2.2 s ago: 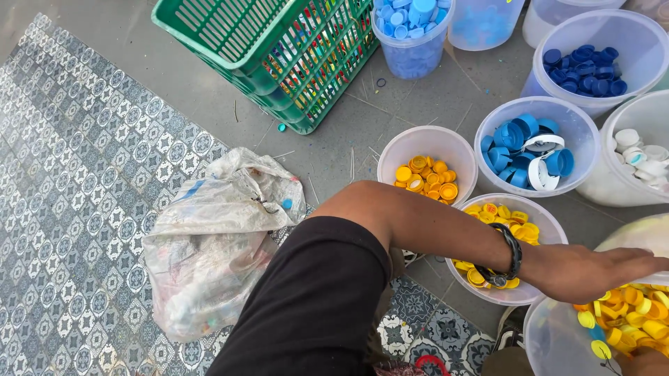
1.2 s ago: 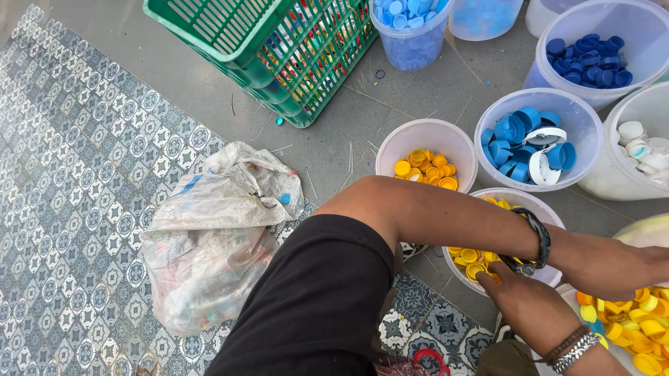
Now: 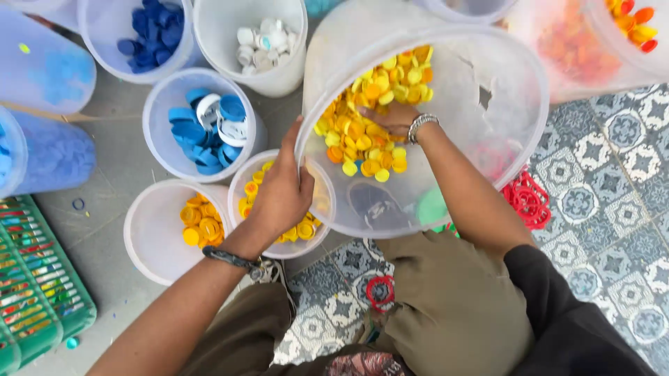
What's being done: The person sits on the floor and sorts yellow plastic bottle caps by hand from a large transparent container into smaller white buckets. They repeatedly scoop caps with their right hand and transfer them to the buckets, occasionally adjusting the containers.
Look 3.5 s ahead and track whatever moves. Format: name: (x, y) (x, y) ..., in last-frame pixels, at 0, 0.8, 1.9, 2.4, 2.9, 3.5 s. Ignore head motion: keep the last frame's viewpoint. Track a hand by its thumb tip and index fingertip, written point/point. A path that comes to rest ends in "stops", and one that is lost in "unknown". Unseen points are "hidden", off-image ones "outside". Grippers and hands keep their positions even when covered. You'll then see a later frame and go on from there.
large transparent container: (418, 120) (410, 121) (412, 129) (404, 122) stops
left hand: (302, 166)/(292, 109) (298, 154)/(285, 100) (298, 157)/(288, 102) (296, 156)/(280, 102) (296, 159)/(282, 102) (295, 165)/(280, 108)
right hand: (362, 105)/(374, 99) (384, 74)/(400, 67) (375, 108)/(366, 93) (367, 75)/(377, 72) unknown

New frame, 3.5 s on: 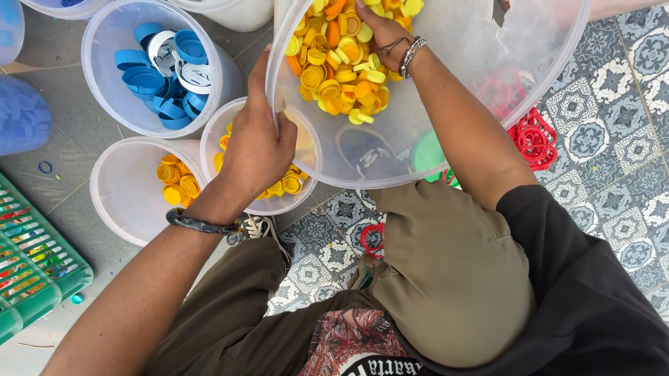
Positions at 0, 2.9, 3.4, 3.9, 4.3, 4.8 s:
large transparent container: (420, 65) (382, 118) (384, 117) (384, 119) (386, 120) (398, 122)
handful of yellow bottle caps: hidden hidden hidden (463, 92) (460, 100) (444, 126)
left hand: (284, 123)/(260, 51) (360, 88)/(351, 60) (361, 89)/(352, 60) (362, 90)/(350, 58) (364, 89)/(351, 53) (366, 91)/(348, 35)

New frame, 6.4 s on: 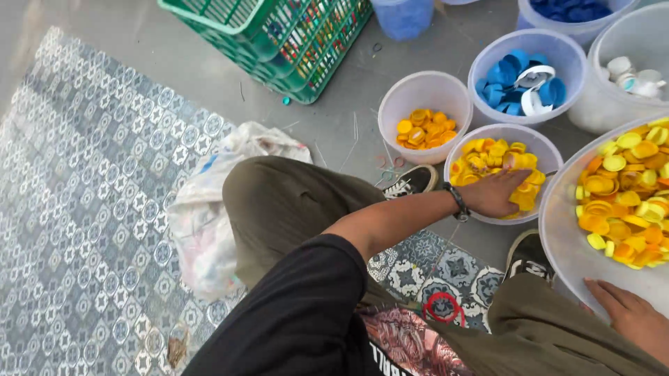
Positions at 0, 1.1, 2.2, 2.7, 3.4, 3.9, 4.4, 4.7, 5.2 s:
large transparent container: (622, 225) (623, 236) (663, 255) (661, 254) (663, 253) outside (660, 252) (668, 256) outside
left hand: (507, 216)/(519, 176) (542, 265)/(546, 226) (522, 261)/(536, 225) (524, 260)/(513, 211) (525, 261)/(518, 212) (519, 270)/(534, 236) (515, 264)/(525, 230) (518, 262)/(528, 223) (518, 262)/(530, 227)
right hand: (580, 312)/(584, 281) (643, 216)/(654, 235) (632, 189)/(632, 196) unknown

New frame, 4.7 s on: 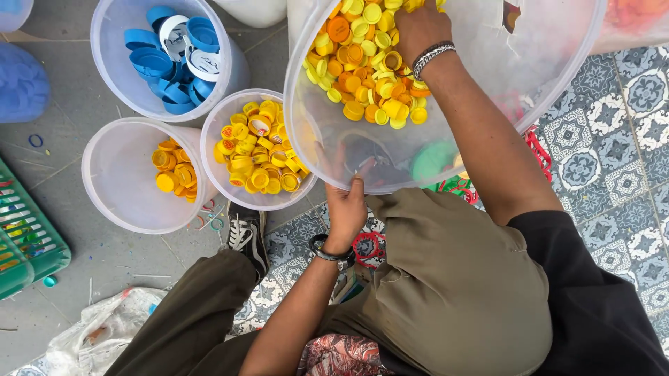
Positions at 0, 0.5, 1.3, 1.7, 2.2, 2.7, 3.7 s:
large transparent container: (439, 73) (445, 73) (443, 70) (438, 70) (429, 92) (446, 89) (414, 96)
left hand: (360, 177)/(336, 138) (360, 176)/(341, 139) (362, 178)/(342, 142) (369, 166)/(346, 139) (375, 166)/(331, 131) (361, 170)/(342, 142) (365, 168)/(338, 136)
right hand: (400, 40)/(403, 24) (403, 38)/(405, 20) (320, 56)/(324, 52) (351, 57)/(368, 31) (319, 142)/(291, 124) (410, 103)/(395, 80) (333, 146)/(317, 112)

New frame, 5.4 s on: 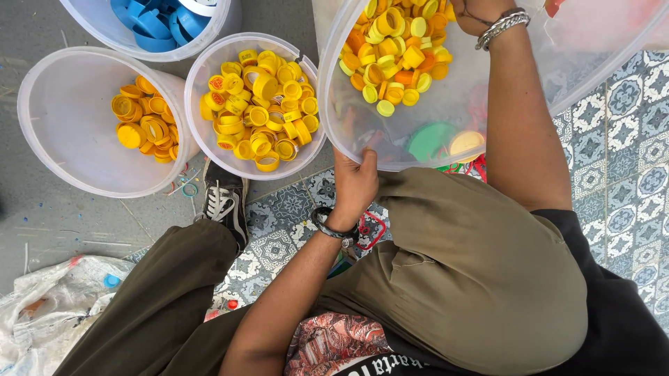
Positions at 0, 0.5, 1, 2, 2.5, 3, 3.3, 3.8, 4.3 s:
large transparent container: (481, 52) (480, 54) (462, 40) (483, 39) (487, 39) (476, 38) (446, 59) (473, 57) (470, 65)
tall yellow bottle cap: hidden hidden (320, 120) (271, 101) stops
left hand: (372, 148)/(354, 109) (373, 149)/(356, 109) (379, 131)/(363, 108) (367, 140)/(347, 106) (372, 146)/(351, 109) (376, 140)/(360, 111) (379, 140)/(339, 96) (369, 141)/(350, 107) (368, 144)/(348, 107)

